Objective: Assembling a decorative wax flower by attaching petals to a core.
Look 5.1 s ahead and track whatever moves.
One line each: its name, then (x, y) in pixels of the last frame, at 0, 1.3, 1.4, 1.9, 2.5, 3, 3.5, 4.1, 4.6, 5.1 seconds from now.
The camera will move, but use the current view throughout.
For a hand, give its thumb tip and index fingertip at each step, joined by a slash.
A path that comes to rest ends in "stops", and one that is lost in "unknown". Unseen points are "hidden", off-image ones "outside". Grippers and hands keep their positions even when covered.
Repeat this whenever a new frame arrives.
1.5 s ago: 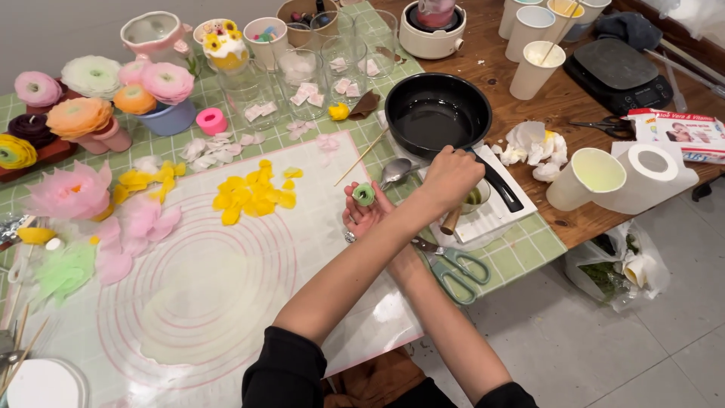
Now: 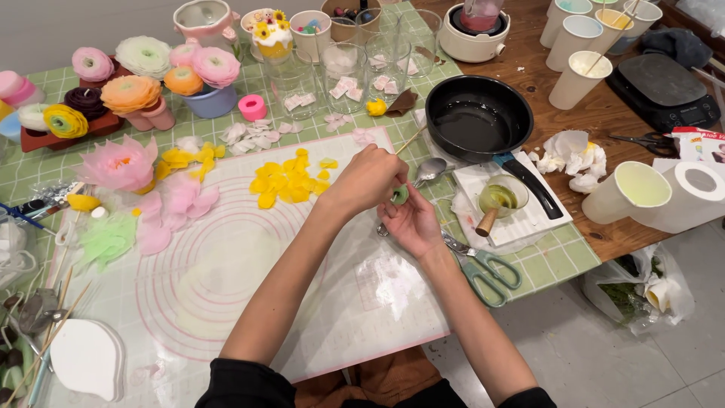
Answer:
green wax flower core: (399, 195) (398, 190) (399, 187) (398, 188) (401, 190) (402, 190) (406, 187) (405, 187) (407, 188) (413, 188)
left hand: (385, 185)/(398, 181) (397, 190)/(401, 176) (400, 195)/(401, 180) (401, 199)/(400, 182) (403, 205)/(402, 182) (406, 205)/(405, 179) (411, 203)/(409, 177) (406, 203)/(402, 175) (403, 203)/(404, 175) (395, 183)/(396, 176)
right hand: (411, 183)/(398, 180) (412, 180)/(398, 177) (412, 180)/(396, 176) (412, 182)/(401, 177) (413, 183)/(399, 176) (414, 181)/(399, 178) (417, 183)/(397, 179) (418, 181)/(396, 179) (419, 182)/(400, 177) (425, 182)/(404, 178)

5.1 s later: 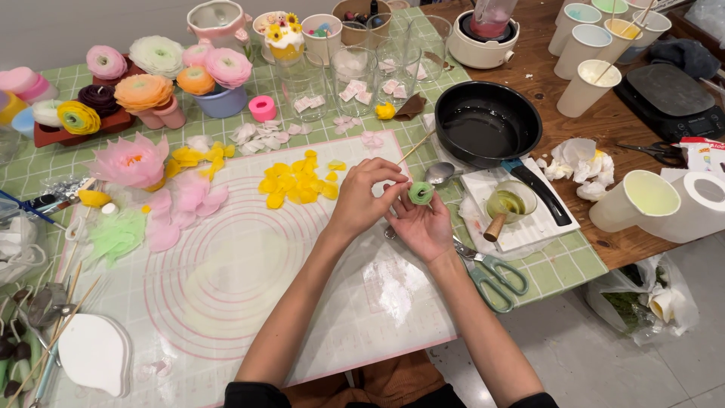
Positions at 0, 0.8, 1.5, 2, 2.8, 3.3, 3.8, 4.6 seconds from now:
green wax flower core: (420, 193) (419, 196) (417, 198) (414, 202) (412, 202) stops
left hand: (403, 187)/(404, 180) (405, 195)/(406, 186) (403, 201)/(411, 187) (397, 204)/(402, 196) (393, 207)/(398, 200) (388, 212)/(401, 200) (395, 211)/(399, 207) (393, 210)/(399, 206)
right hand: (432, 187)/(412, 182) (433, 186)/(415, 182) (427, 186)/(406, 184) (419, 188)/(406, 190) (412, 193)/(402, 196) stops

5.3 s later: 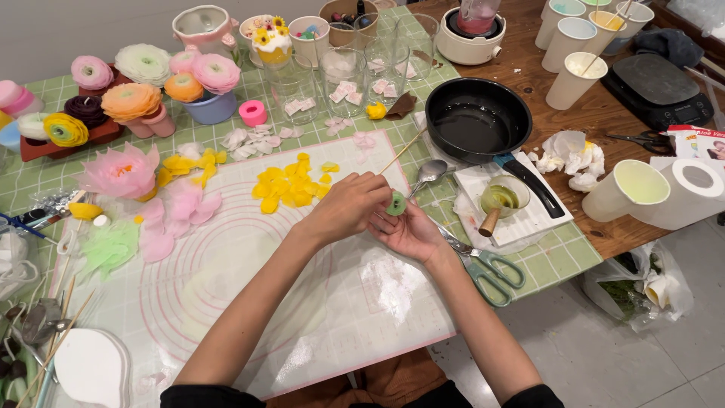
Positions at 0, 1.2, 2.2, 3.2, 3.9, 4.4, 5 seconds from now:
green wax flower core: (395, 203) (393, 197) (394, 197) (406, 188) (401, 189) (409, 191) (412, 193)
pale green wax petal: (330, 168) (330, 168) (330, 168) (330, 168) (330, 168) (330, 168) (333, 152)
left hand: (373, 214)/(381, 206) (381, 196)/(380, 189) (383, 198)/(386, 187) (369, 188)/(374, 175) (402, 206)/(391, 183) (318, 156)/(320, 152) (331, 153)/(332, 150)
right hand: (401, 194)/(385, 197) (403, 189)/(390, 189) (404, 190)/(387, 188) (417, 185)/(399, 182) (417, 184)/(394, 183) (420, 185)/(406, 182) (422, 185)/(406, 184)

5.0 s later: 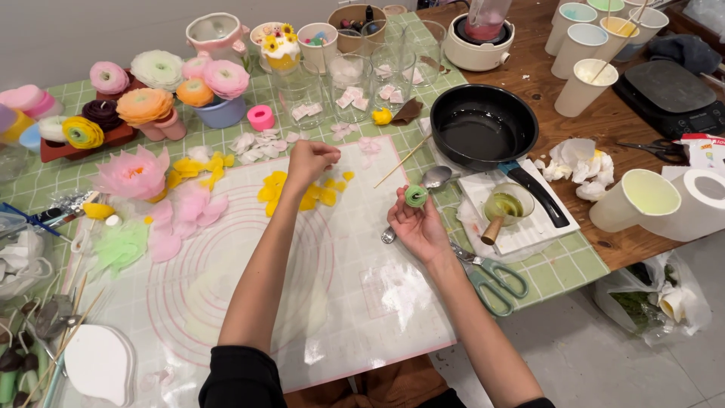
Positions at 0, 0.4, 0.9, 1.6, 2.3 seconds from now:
pale green wax petal: (338, 154) (387, 140) (480, 161) (528, 193) hidden
left hand: (336, 156)/(337, 152) (378, 142)/(387, 136) (464, 160)/(464, 156) (517, 190)/(514, 187) (506, 192)/(507, 192)

